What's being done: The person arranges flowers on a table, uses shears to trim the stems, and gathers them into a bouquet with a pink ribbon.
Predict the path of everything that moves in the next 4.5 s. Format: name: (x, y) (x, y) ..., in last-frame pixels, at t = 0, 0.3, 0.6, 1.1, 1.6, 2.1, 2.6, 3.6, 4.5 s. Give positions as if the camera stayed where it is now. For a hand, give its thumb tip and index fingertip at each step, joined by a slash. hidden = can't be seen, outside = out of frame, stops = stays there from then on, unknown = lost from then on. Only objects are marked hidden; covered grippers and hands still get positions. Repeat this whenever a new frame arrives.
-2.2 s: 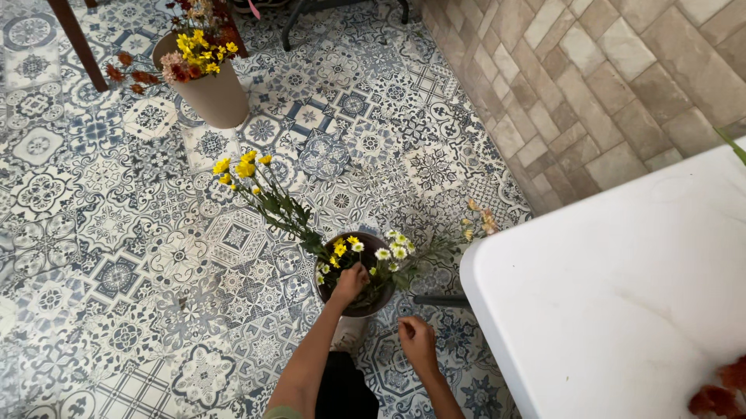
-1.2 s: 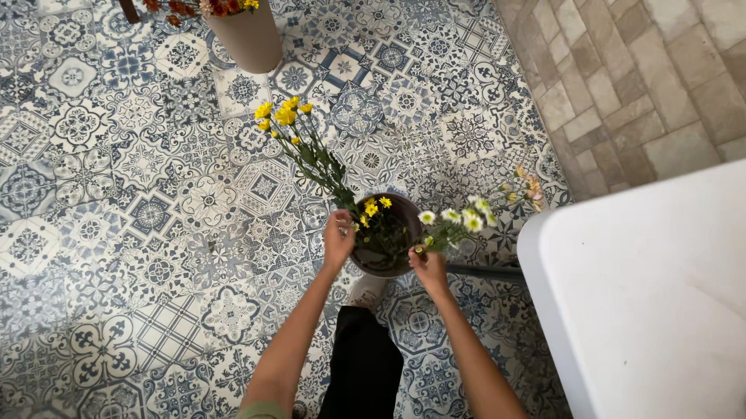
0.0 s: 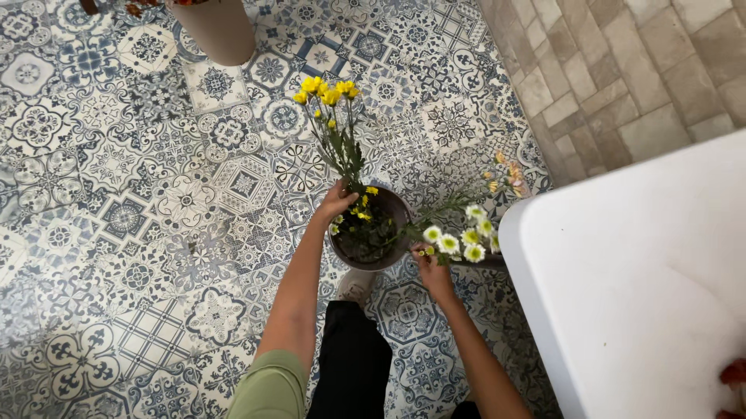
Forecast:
white chrysanthemum stem: (452, 242) (459, 243) (462, 237) (449, 228) (383, 222) (522, 366) outside outside outside
bunch of red and peach flowers: (735, 377) (735, 377) (735, 377) (735, 377) (735, 377) (735, 377) (735, 377) (735, 377) (716, 369)
tall yellow chrysanthemum stem: (338, 142) (334, 134) (356, 124) stops
left hand: (360, 193)/(345, 177) (361, 211)/(351, 190) (382, 237)/(383, 224) (442, 264)/(438, 229) (423, 250)/(422, 232) (569, 392)/(574, 374) outside outside outside
right hand: (415, 249)/(411, 249) (422, 243)/(418, 243) (431, 250)/(428, 248) (422, 249)/(426, 244) (420, 268)/(416, 243) outside outside outside outside

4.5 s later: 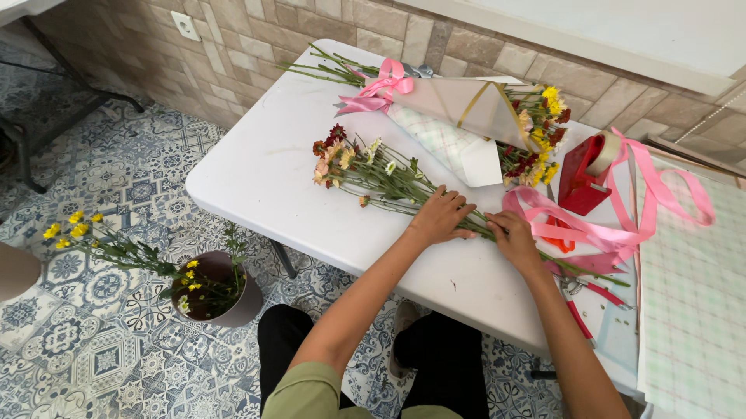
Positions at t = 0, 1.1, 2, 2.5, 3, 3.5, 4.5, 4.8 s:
bunch of red and peach flowers: (406, 189) (401, 188) (425, 187) (418, 189) (412, 190) (408, 184) stops
left hand: (478, 236)/(472, 206) (466, 231)/(465, 212) (463, 225)/(442, 225) (465, 192)/(437, 203) (467, 186)/(437, 190) (467, 184)/(440, 188) (465, 188)/(447, 192) (465, 192)/(451, 193)
right hand: (489, 220)/(481, 212) (478, 233)/(476, 220) (485, 224)/(484, 213) (473, 230)/(479, 212) (509, 235)/(513, 224) (464, 224)/(465, 213) (468, 219)/(462, 209) (481, 219)/(482, 210)

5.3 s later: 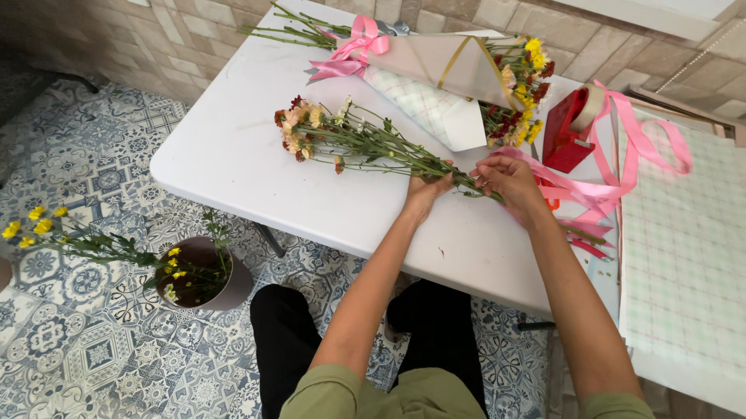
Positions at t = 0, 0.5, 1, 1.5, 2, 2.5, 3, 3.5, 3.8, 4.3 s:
bunch of red and peach flowers: (396, 152) (396, 154) (397, 156) (390, 158) (388, 159) (387, 157) (387, 159) (388, 166) stops
red-handled pruning shears: (586, 247) (567, 257) (563, 258) (589, 286) (512, 229) (493, 225) (502, 223) (577, 207) (570, 209) (571, 215)
small green leaf: hidden hidden hidden hidden hidden hidden (466, 174) (464, 252) stops
left hand: (457, 175)/(445, 158) (455, 169)/(449, 167) (459, 182)/(446, 205) (454, 195)/(456, 180) (462, 185)/(465, 174) (464, 183)/(474, 174) (463, 176)/(464, 171) (463, 258)/(453, 256) (467, 241)/(442, 224) (455, 210)/(442, 207)
right hand: (477, 169)/(476, 164) (565, 273)/(580, 266) (552, 283)/(569, 235) (590, 306)/(594, 298) (509, 245)/(518, 210) (487, 235)/(497, 204) (490, 230)/(500, 211) (564, 223)/(584, 199) (557, 218)/(573, 206) (491, 211)/(500, 187)

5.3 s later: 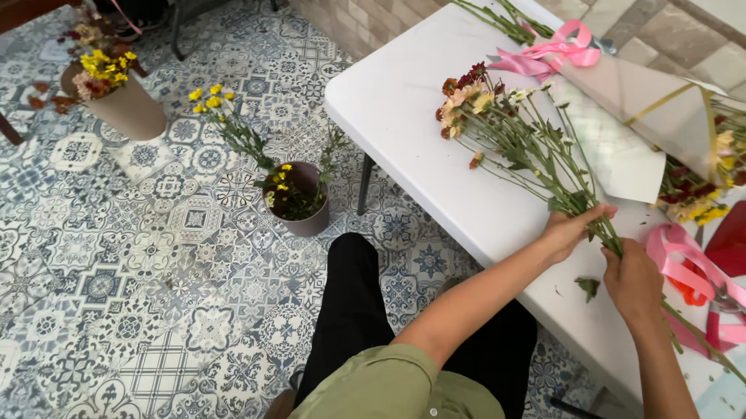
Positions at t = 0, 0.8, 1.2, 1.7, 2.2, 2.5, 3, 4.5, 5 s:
bunch of red and peach flowers: (548, 169) (544, 168) (521, 174) (525, 186) (518, 182) (517, 180) (523, 182) (537, 189) (537, 178)
left hand: (606, 205)/(612, 211) (602, 199)/(593, 207) (583, 203)/(575, 216) (597, 273)/(569, 268) (570, 252)/(579, 243) (566, 244)/(577, 243) (563, 242)/(581, 240) (608, 274)/(610, 266) (567, 244)/(588, 222)
right hand: (607, 249)/(613, 257) (593, 259)/(600, 262) (587, 261)/(592, 254) (581, 273)/(586, 263) (583, 270)/(586, 262) (595, 277)/(599, 263) (621, 301)/(626, 284) (650, 293)/(655, 271) (641, 287)/(644, 285)

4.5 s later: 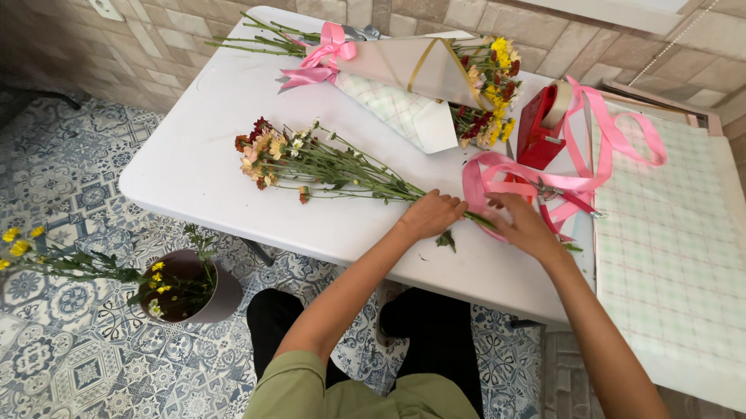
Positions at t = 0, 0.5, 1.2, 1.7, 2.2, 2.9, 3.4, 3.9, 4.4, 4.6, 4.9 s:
bunch of red and peach flowers: (367, 177) (361, 169) (353, 171) stops
strip of clear tape: hidden hidden hidden hidden hidden hidden (560, 146) (556, 160) (549, 175) (563, 175) (588, 191)
left hand: (461, 216)/(461, 208) (423, 207)/(428, 180) (419, 202)/(428, 187) (420, 203)/(430, 187) (418, 202)/(429, 186) (420, 202)/(431, 185) stops
right hand: (489, 217)/(485, 197) (484, 215)/(486, 211) (573, 126)/(574, 137) (565, 125)/(570, 135) (563, 149)/(567, 149) (554, 171)/(556, 175) (555, 176)/(558, 181) (546, 179)/(553, 187) (548, 176)/(556, 179) (564, 175)/(569, 177) (585, 190)/(594, 191)

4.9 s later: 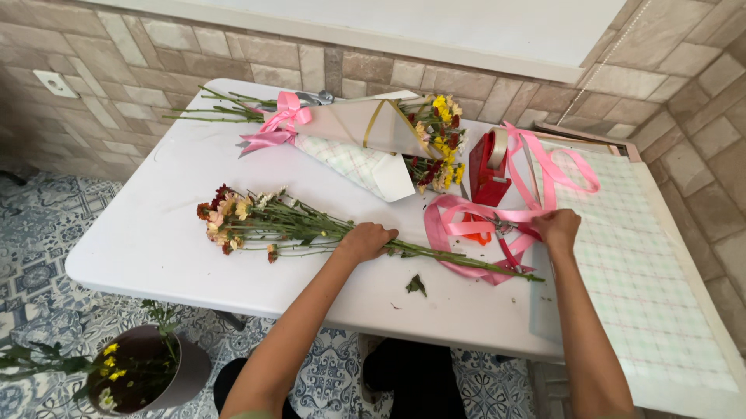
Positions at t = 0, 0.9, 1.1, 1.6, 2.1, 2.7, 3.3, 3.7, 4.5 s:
strip of clear tape: (534, 221) (407, 225) (406, 229) (404, 240) (407, 235) (403, 231) (403, 228) (407, 230) hidden
left hand: (387, 250)/(397, 231) (392, 247)/(394, 214) (397, 248)/(398, 196) (397, 235)/(408, 222) (401, 233)/(408, 221) (396, 248)/(402, 232) (401, 254)/(398, 236) (402, 250)/(404, 227) (403, 256)/(409, 222)
right hand: (531, 220)/(539, 220) (408, 227)/(413, 230) (406, 229)/(412, 232) (404, 244)/(407, 246) (400, 247)/(405, 240) (403, 232)/(409, 228) (403, 227)/(408, 218) (423, 229)/(419, 229) (441, 262)/(426, 255)

